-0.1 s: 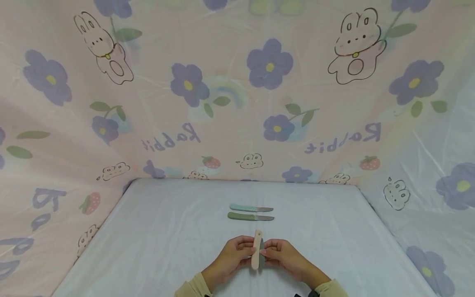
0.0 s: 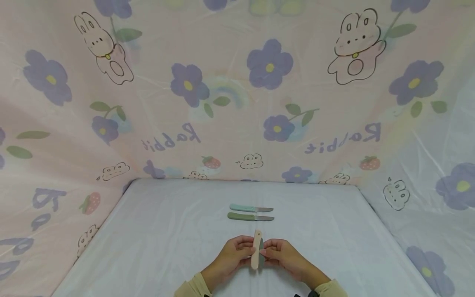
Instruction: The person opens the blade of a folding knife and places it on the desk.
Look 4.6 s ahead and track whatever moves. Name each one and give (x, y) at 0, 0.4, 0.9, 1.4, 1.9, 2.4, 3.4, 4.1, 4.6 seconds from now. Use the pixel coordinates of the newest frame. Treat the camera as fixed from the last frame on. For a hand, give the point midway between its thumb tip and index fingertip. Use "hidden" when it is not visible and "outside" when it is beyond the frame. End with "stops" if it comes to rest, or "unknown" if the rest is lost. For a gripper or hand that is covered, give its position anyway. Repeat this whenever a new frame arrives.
pale pink folding knife: (256, 249) (255, 251) (251, 250) (247, 254) (247, 261) (246, 274) (243, 266) (247, 231) (247, 224)
left hand: (258, 247) (256, 247) (253, 247) (249, 252) (248, 261) (246, 276) (242, 266) (246, 234) (245, 228)
right hand: (263, 253) (264, 252) (266, 250) (267, 250) (269, 257) (270, 269) (264, 267) (264, 237) (262, 230)

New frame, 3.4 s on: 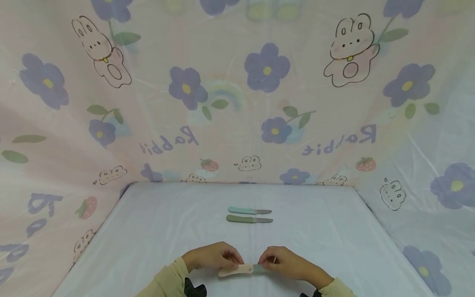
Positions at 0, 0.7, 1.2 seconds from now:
pale pink folding knife: (242, 269) (246, 233) (246, 226)
left hand: (241, 268) (245, 236) (244, 230)
right hand: (264, 269) (263, 239) (261, 232)

